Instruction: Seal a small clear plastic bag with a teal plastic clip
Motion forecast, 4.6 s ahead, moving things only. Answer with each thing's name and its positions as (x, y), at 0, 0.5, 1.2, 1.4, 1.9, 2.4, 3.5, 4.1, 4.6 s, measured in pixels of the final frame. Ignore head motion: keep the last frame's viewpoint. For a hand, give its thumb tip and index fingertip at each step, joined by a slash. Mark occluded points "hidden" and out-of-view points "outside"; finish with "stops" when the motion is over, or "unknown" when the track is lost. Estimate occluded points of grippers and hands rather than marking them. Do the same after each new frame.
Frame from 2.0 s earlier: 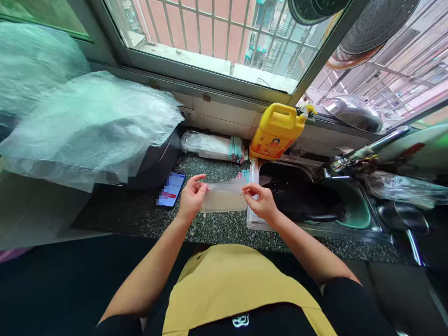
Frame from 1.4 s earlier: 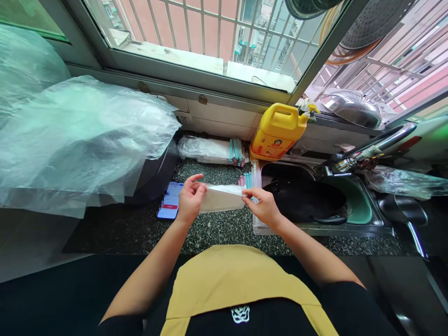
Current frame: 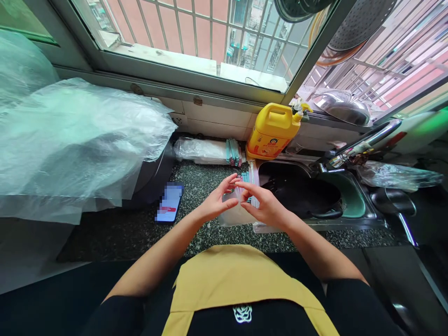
small clear plastic bag: (234, 210) (232, 212) (228, 232) (227, 240) (233, 233) (231, 232) (229, 234) (235, 264) (266, 293)
left hand: (238, 201)/(240, 179) (236, 196)/(234, 198) (229, 210)/(225, 213) (231, 218)/(229, 217) (230, 215)/(231, 206) (225, 221)/(219, 232) (228, 220)/(227, 226) (226, 254)/(222, 235) (254, 277)/(240, 250)
right hand: (242, 202)/(233, 185) (240, 200)/(238, 204) (231, 216)/(232, 221) (228, 218)/(229, 221) (234, 216)/(238, 219) (232, 206)/(236, 208) (222, 215)/(225, 216) (229, 246)/(233, 248) (259, 266)/(262, 267)

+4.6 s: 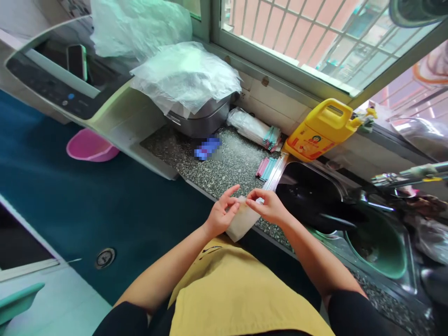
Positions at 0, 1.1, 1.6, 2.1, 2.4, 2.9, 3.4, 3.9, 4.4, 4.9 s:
small clear plastic bag: (242, 220) (234, 165) (228, 156) (226, 173) (223, 193) (219, 198) (220, 202) (238, 209) (243, 216) (221, 209)
teal plastic sealing clip: hidden hidden (271, 170) (275, 169) (269, 186) (264, 195) (266, 194) (271, 200) (265, 208) (244, 199)
left hand: (239, 204)/(239, 186) (239, 152)/(244, 156) (227, 147)/(232, 151) (223, 164)/(229, 165) (221, 181)/(228, 181) (219, 185)/(225, 182) (221, 190)/(227, 187) (239, 197)/(244, 195) (247, 202)/(251, 200) (231, 187)/(229, 196)
right hand: (247, 200)/(248, 204) (249, 153)/(248, 156) (270, 177)/(270, 179) (269, 180)/(271, 181) (266, 196)/(265, 199) (261, 207)/(262, 212) (263, 206)/(263, 210) (280, 218)/(277, 214) (281, 223)/(277, 218) (258, 210)/(254, 206)

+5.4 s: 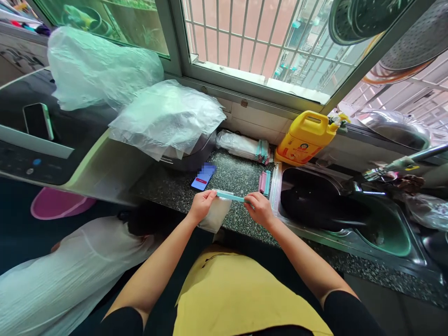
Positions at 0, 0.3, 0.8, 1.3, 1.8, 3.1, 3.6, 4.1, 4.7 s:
small clear plastic bag: (216, 213) (212, 203) (218, 197) (224, 191) (222, 191) (235, 178) stops
teal plastic sealing clip: (231, 197) (228, 190) (234, 184) (241, 180) (238, 181) (256, 172) (258, 177) (263, 177) (262, 180)
left hand: (217, 192)/(220, 198) (216, 183)/(217, 191) (223, 177)/(223, 186) (231, 172)/(231, 181) (229, 173)/(229, 182) (236, 171)/(238, 174) (241, 163)/(240, 169) (239, 165)/(237, 169) (236, 165)/(237, 170)
right hand: (245, 202)/(243, 201) (241, 196)/(240, 195) (246, 190)/(244, 188) (252, 187)/(249, 185) (249, 188)/(246, 186) (265, 181)/(262, 178) (267, 183)/(264, 179) (273, 183)/(274, 180) (265, 183)/(264, 183)

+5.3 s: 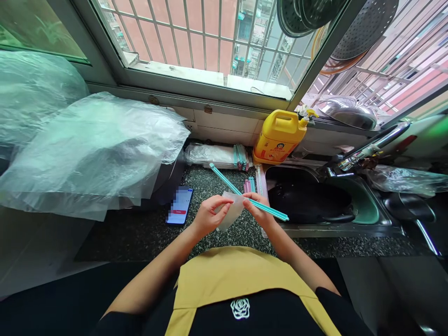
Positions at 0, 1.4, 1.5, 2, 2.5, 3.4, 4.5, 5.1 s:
small clear plastic bag: (231, 211) (235, 211) (235, 210) (232, 206) (232, 208) (223, 209) (222, 205) (221, 205)
teal plastic sealing clip: (247, 198) (247, 198) (247, 199) (247, 201) (248, 201) (249, 203) (238, 197) (235, 191)
left hand: (229, 205)/(234, 204) (202, 201)/(201, 196) (205, 200)/(205, 196) (228, 199)/(225, 202) (228, 201)/(227, 203) (222, 192)/(221, 194) (214, 190)/(213, 193) (213, 191)/(212, 194)
right hand: (241, 200)/(240, 200) (238, 200)/(241, 203) (238, 200)/(240, 202) (236, 206)/(238, 202) (239, 201)/(240, 205) (244, 205)/(246, 210) (244, 202)/(241, 196) (244, 199)/(240, 193)

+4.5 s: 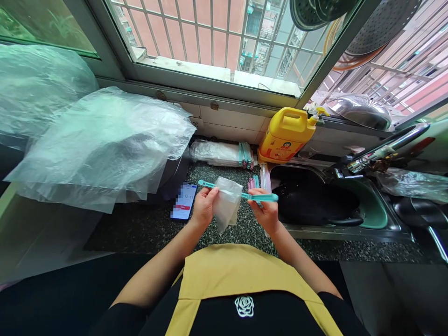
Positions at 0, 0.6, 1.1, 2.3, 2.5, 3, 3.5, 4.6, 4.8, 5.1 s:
small clear plastic bag: (226, 203) (226, 203) (228, 203) (229, 208) (229, 207) (229, 207) (231, 213) (227, 216) stops
teal plastic sealing clip: (243, 195) (240, 189) (227, 192) (226, 195) stops
left hand: (219, 188)/(217, 190) (218, 188)/(217, 191) (219, 191)/(216, 192) (224, 197)/(221, 198) (224, 198)/(221, 199) (223, 195)/(221, 196) (231, 198)/(228, 202) stops
right hand: (249, 200)/(246, 194) (249, 198)/(245, 191) (246, 197)/(243, 191) (242, 202)/(241, 191) (243, 203)/(243, 197) (244, 202)/(245, 197) (237, 204)/(237, 199) (232, 206)/(233, 208) stops

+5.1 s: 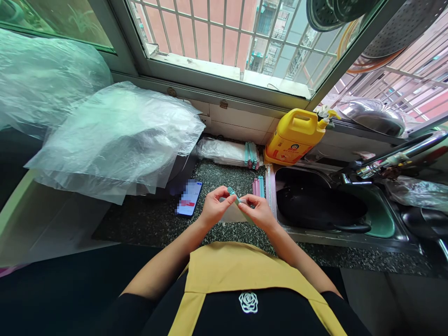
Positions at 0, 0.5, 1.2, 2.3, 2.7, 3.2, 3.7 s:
small clear plastic bag: (232, 213) (234, 212) (245, 207) (240, 188) (238, 186) (238, 202) (239, 156)
teal plastic sealing clip: (234, 196) (236, 198) (255, 188) (243, 173) (240, 171) (242, 184) (251, 153)
left hand: (236, 196)/(233, 202) (236, 195)/(233, 201) (235, 202)/(229, 206) (240, 172)/(238, 172) (236, 172)/(234, 174) (245, 190)/(243, 189) (231, 154)/(230, 153)
right hand: (238, 204)/(239, 207) (237, 203)/(238, 206) (252, 187)/(251, 189) (265, 189)/(252, 180) (244, 197)/(243, 196) (248, 191)/(251, 193) (249, 155)/(251, 158)

